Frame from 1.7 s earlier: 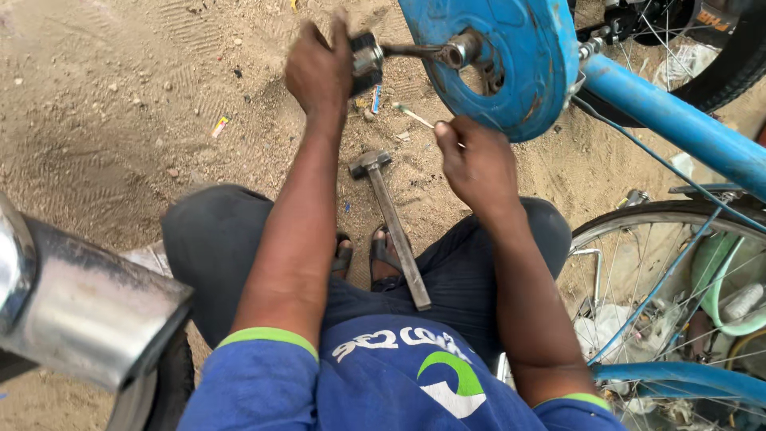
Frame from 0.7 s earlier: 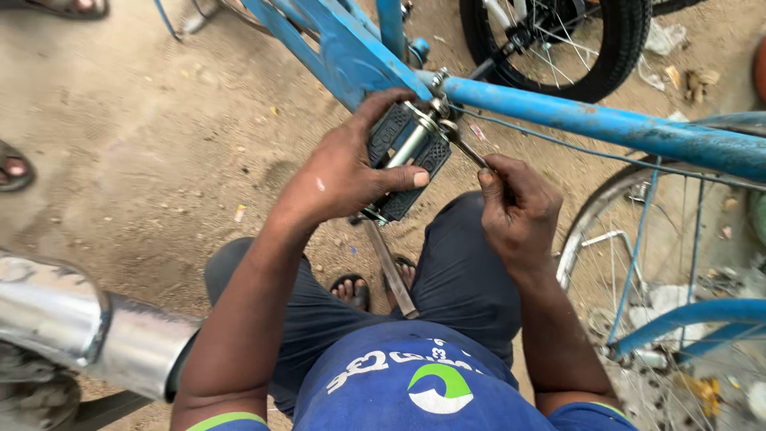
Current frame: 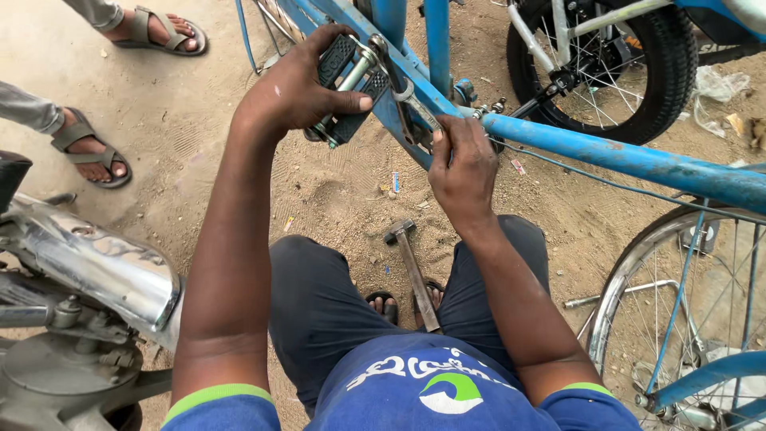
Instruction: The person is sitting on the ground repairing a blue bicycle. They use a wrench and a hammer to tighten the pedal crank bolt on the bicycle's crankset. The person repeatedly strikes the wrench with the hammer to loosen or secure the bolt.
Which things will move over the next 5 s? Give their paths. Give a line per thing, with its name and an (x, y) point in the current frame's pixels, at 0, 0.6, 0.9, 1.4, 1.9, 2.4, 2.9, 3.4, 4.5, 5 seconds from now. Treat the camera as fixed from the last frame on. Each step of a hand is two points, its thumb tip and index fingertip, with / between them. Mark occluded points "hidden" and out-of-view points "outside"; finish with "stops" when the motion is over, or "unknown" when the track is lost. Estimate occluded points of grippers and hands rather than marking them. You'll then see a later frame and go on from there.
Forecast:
steel wrench: (421, 111) (382, 72) (375, 80) (371, 81) (374, 76) (370, 72) (366, 71) (379, 73) (344, 61) (337, 61)
black pedal with chrome crank arm: (349, 86) (335, 67) (331, 93) (306, 75) (305, 73) (296, 76) (290, 80) (302, 82) (279, 69) (279, 69)
left hand: (370, 110)/(348, 29) (351, 94)/(331, 15) (372, 63)/(336, 38) (369, 61)/(343, 47) (371, 53)/(343, 41) (365, 53)/(334, 37) (356, 49)/(329, 38) (375, 49)/(342, 22) (369, 64)/(358, 63) (355, 59)/(349, 70)
right hand: (439, 129)/(439, 119) (395, 94)/(396, 74) (380, 94)/(383, 73) (375, 97)/(376, 82) (376, 101)/(379, 70) (374, 90)/(378, 87) (372, 91)/(374, 87) (383, 91)/(384, 80) (401, 106)/(406, 81) (391, 95)/(415, 79)

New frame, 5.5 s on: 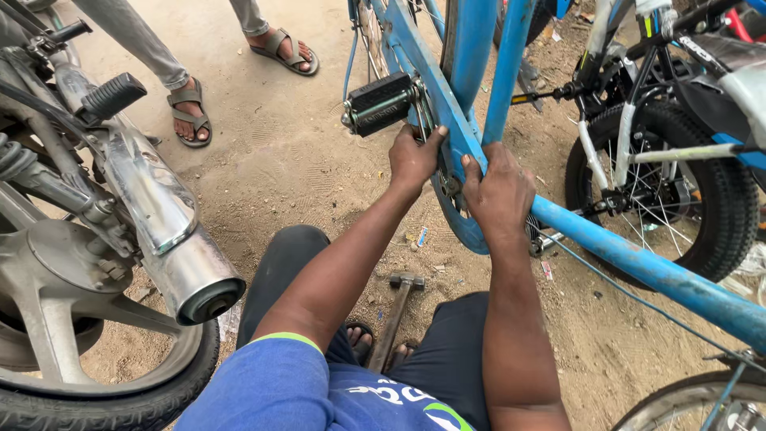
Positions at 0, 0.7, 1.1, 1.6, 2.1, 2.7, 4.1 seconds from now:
steel wrench: (423, 122) (414, 112) (411, 113) (407, 116) (406, 119) (402, 123) hidden
black pedal with chrome crank arm: hidden hidden (539, 231) (554, 235) (569, 240) (574, 237) (556, 236)
left hand: (441, 128)/(426, 136) (428, 121)/(419, 125) (428, 119)/(418, 122) (418, 120)/(414, 125) (413, 126)/(416, 132) (411, 130)/(404, 131) unknown
right hand: (467, 159)/(483, 158) (473, 203)/(485, 192) (526, 211)/(528, 213) (508, 221)/(511, 209) (511, 217)/(515, 212) (506, 214)/(513, 209) (516, 210)/(520, 210)

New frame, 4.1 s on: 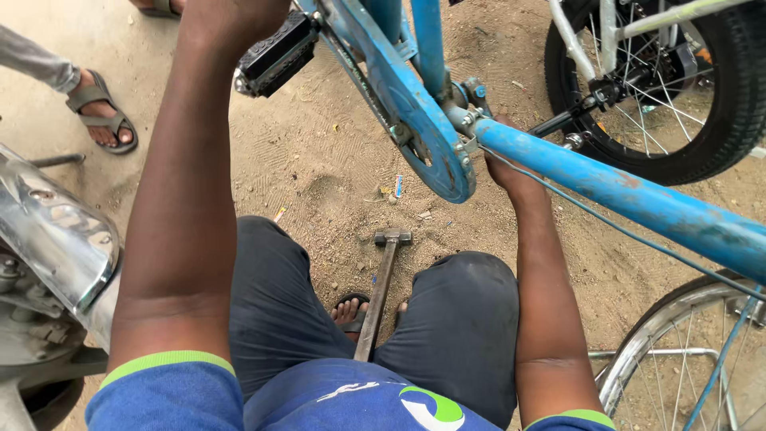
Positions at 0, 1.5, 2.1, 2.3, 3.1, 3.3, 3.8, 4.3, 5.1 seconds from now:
steel wrench: hidden hidden outside outside (319, 15) (324, 30) (334, 47) (343, 61) hidden
black pedal with chrome crank arm: (539, 146) hidden (541, 137) (552, 140) (545, 142) (552, 137) hidden hidden hidden
right hand: (487, 133)/(491, 131) (477, 138)/(475, 124) (488, 133)/(491, 129) (492, 129)/(497, 122) (491, 134)/(494, 127) (490, 123)/(493, 122) (487, 129)/(493, 124) (481, 136)/(482, 129) (489, 131)/(491, 128)

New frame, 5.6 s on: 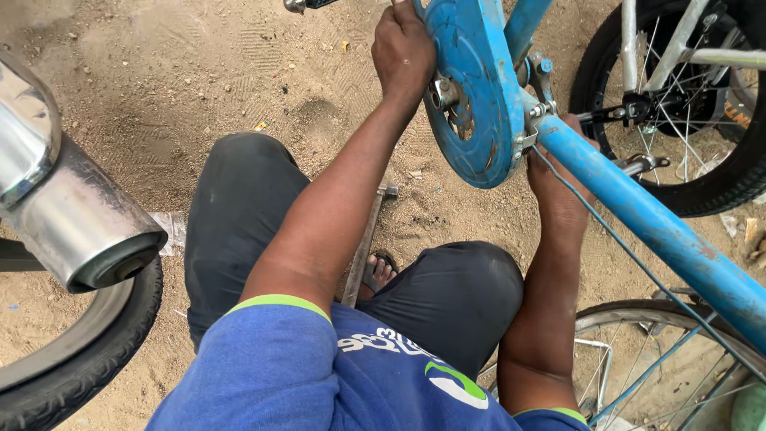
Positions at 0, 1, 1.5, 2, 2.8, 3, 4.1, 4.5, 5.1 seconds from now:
steel wrench: hidden (410, 46) (405, 33) (403, 33) hidden hidden hidden hidden hidden
black pedal with chrome crank arm: (625, 168) (641, 163) (634, 150) (604, 145) (600, 146) (598, 147) hidden hidden hidden
left hand: outside/(414, 23) (398, 56)/(413, 82) (416, 45)/(416, 37) (408, 47)/(416, 33) outside outside outside outside unknown
right hand: (540, 140)/(548, 137) (549, 118)/(567, 126) (541, 114)/(557, 121) (522, 111)/(533, 120) (528, 114)/(535, 118) (527, 114)/(536, 116) (543, 113)/(541, 118) (540, 118)/(539, 120) (530, 122)/(531, 112)

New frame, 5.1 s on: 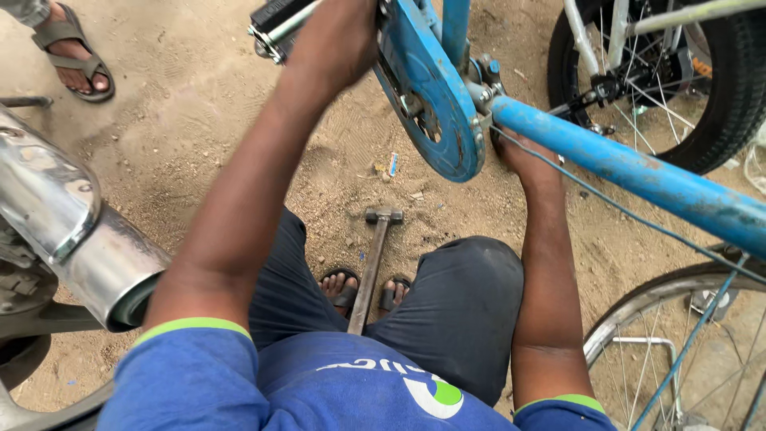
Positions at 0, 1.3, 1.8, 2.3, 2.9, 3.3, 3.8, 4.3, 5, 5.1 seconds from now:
steel wrench: hidden (365, 31) (355, 31) (354, 22) (353, 10) (352, 3) (356, 15) (365, 45) (356, 46) (354, 46)
right hand: (503, 127)/(502, 119) (505, 113)/(510, 109) (506, 108)/(514, 110) (507, 116)/(513, 119) (507, 117)/(509, 122) (508, 117)/(510, 124) (502, 119)/(506, 116) (501, 125)/(505, 119) stops

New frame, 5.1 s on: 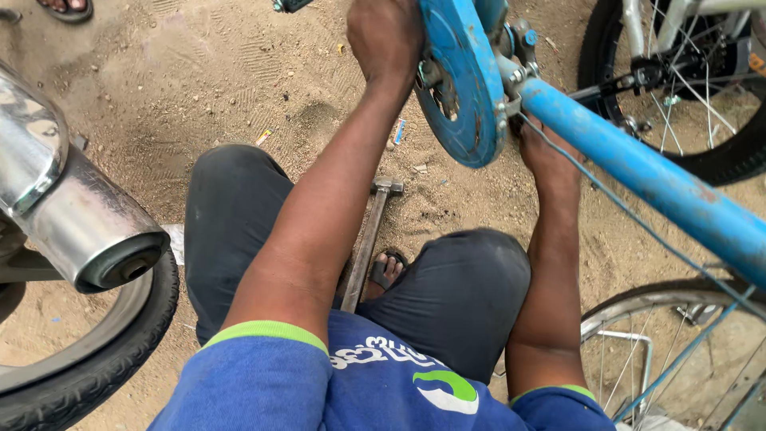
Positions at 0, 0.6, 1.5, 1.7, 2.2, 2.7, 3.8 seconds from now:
steel wrench: outside outside outside (381, 0) (368, 10) (384, 41) (366, 13)
metal hammer: (370, 239) (370, 239) (370, 239) (370, 239) (375, 231) (370, 176) (360, 86)
black pedal with chrome crank arm: (522, 125) (604, 124) (616, 115) stops
left hand: outside/(391, 0) outside/(382, 2) (401, 4)/(399, 19) (394, 7)/(388, 22) (383, 18)/(372, 21) (383, 16)/(379, 35) (382, 38)/(382, 37)
right hand: (534, 106)/(536, 101) (527, 106)/(536, 103) (437, 212)/(459, 191) (364, 225)/(394, 209) (360, 219)/(379, 200) (354, 212)/(391, 156) (363, 154)/(371, 88)

